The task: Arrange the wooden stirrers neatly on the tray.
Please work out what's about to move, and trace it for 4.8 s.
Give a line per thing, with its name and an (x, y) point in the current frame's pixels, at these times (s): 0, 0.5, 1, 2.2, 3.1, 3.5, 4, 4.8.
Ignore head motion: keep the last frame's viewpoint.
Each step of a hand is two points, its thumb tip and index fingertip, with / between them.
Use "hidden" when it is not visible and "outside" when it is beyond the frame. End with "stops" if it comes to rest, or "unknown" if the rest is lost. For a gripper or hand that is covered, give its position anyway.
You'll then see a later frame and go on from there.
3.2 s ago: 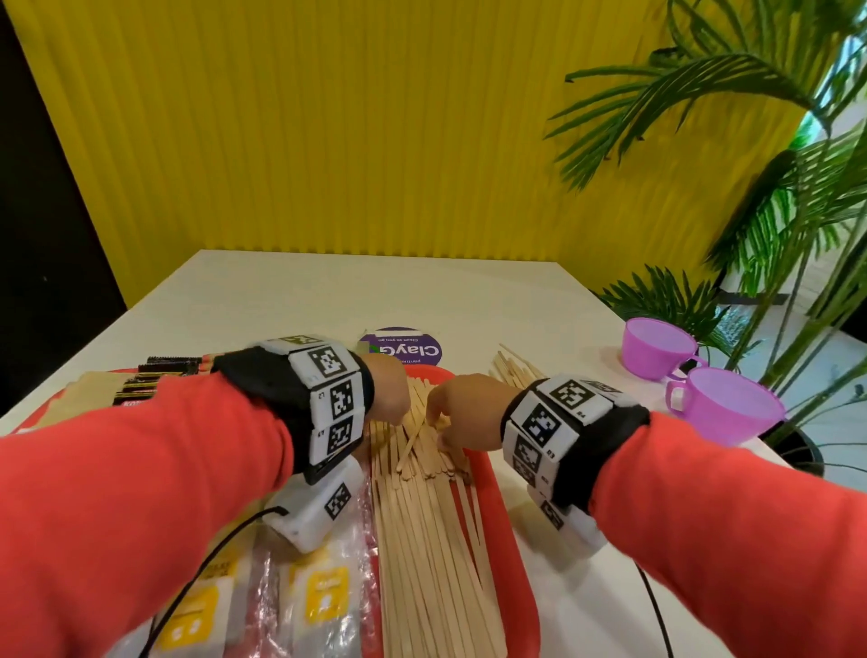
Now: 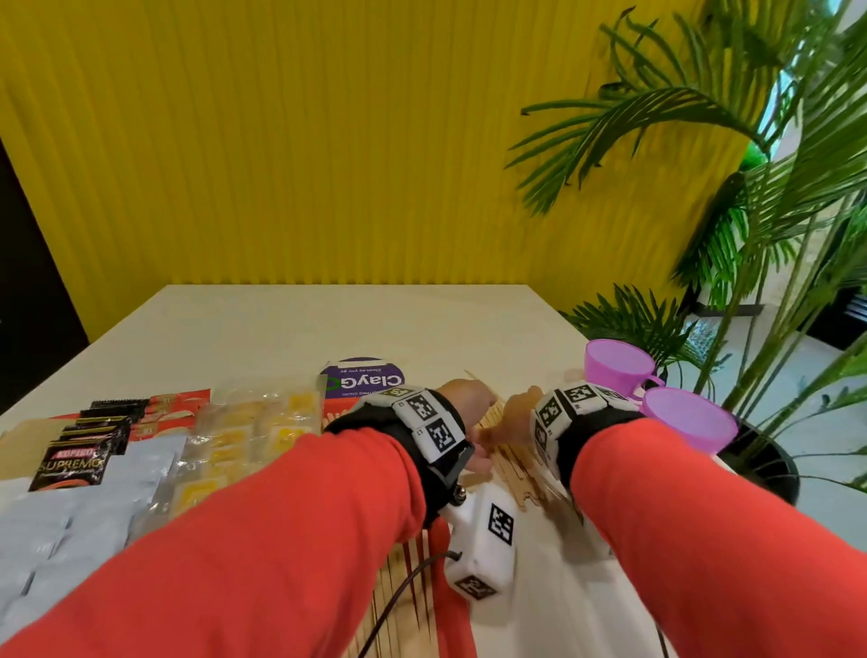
bunch of wooden stirrers: (512, 454) (502, 445) (523, 411) (488, 382) (478, 426) (476, 423) (407, 531) (389, 587)
right hand: (486, 436)/(513, 430) (493, 434)/(503, 417) (512, 403)/(507, 409) (472, 398)/(449, 395) (468, 429)/(456, 420) (461, 426)/(454, 420) (388, 514)/(408, 522) (373, 595)/(404, 619)

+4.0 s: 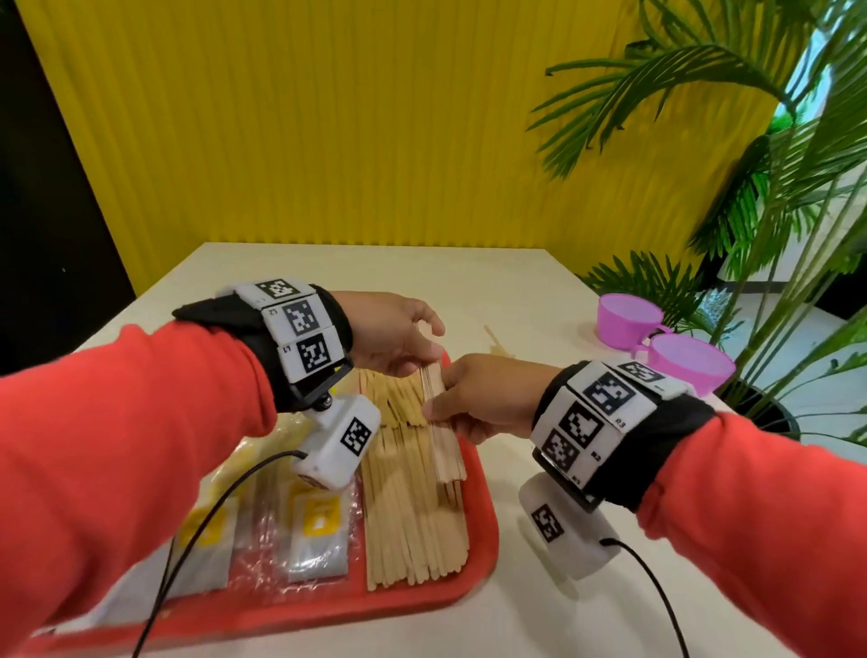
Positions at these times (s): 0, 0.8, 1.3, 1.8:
bunch of wooden stirrers: (442, 423) (428, 468) stops
left hand: (437, 356)/(444, 339) (403, 417)/(389, 395) (409, 435)/(402, 408) (418, 435)/(421, 406)
right hand: (424, 414)/(443, 415) (412, 476)/(438, 492) (421, 509)/(417, 479) (421, 514)/(408, 456)

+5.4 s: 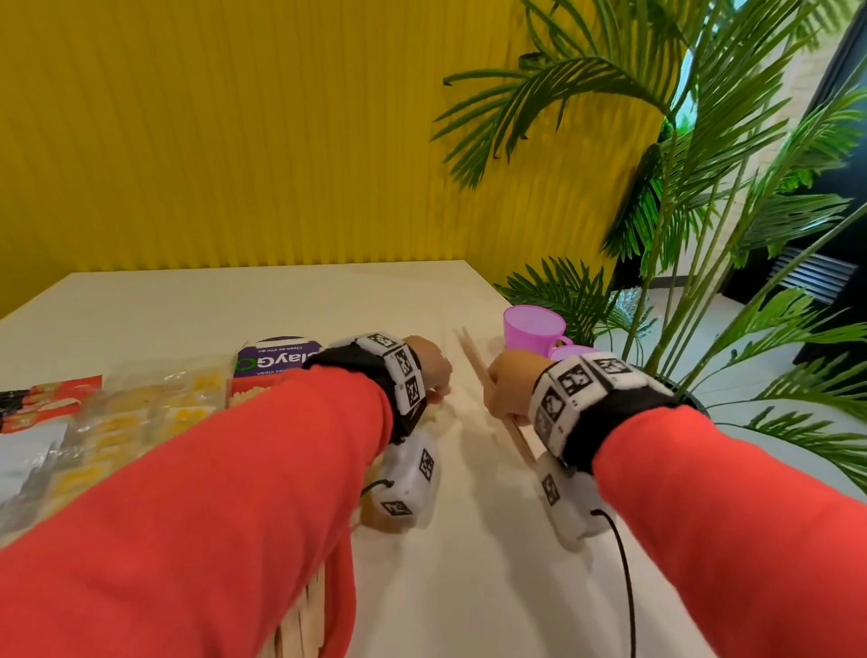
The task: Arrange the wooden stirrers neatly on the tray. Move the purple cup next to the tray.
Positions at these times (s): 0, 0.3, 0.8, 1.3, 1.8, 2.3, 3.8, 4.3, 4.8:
red plastic tray: (102, 522) (102, 522) (102, 522) (102, 522) (102, 522) (102, 522) hidden (155, 502) (228, 436)
bunch of wooden stirrers: (496, 397) (495, 355) (480, 384) (470, 353) (331, 337) (261, 405) hidden hidden hidden
left hand: (442, 381)/(445, 380) (474, 398)/(485, 392) (469, 400)/(472, 398) (463, 368)/(460, 368) (332, 348)/(322, 350) (259, 405)/(251, 409) (157, 477)/(170, 466) (194, 406)/(182, 387) (140, 368)/(116, 356)
right hand: (493, 401)/(495, 401) (487, 375)/(480, 371) (470, 392)/(469, 378) (454, 361)/(459, 351) (339, 347)/(323, 347) (276, 405)/(274, 410) unknown

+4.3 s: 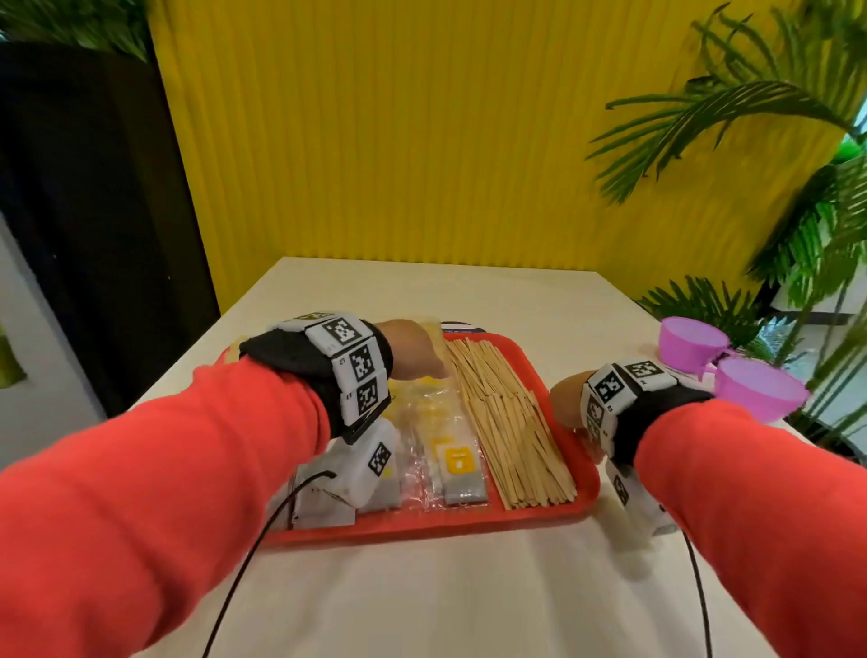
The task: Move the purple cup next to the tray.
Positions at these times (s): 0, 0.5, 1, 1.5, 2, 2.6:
red plastic tray: (400, 427) (427, 384) (422, 362) (417, 359) (406, 330) (413, 310)
left hand: (449, 359)/(425, 346) (384, 330)/(358, 319) (332, 459)/(254, 374) (326, 445)/(240, 379) (327, 398)/(252, 346) (342, 369)/(274, 326)
right hand: (562, 426)/(560, 424) (579, 400)/(579, 383) (569, 398)/(582, 397) (511, 454)/(573, 385) (484, 404)/(543, 354) (481, 376)/(534, 336)

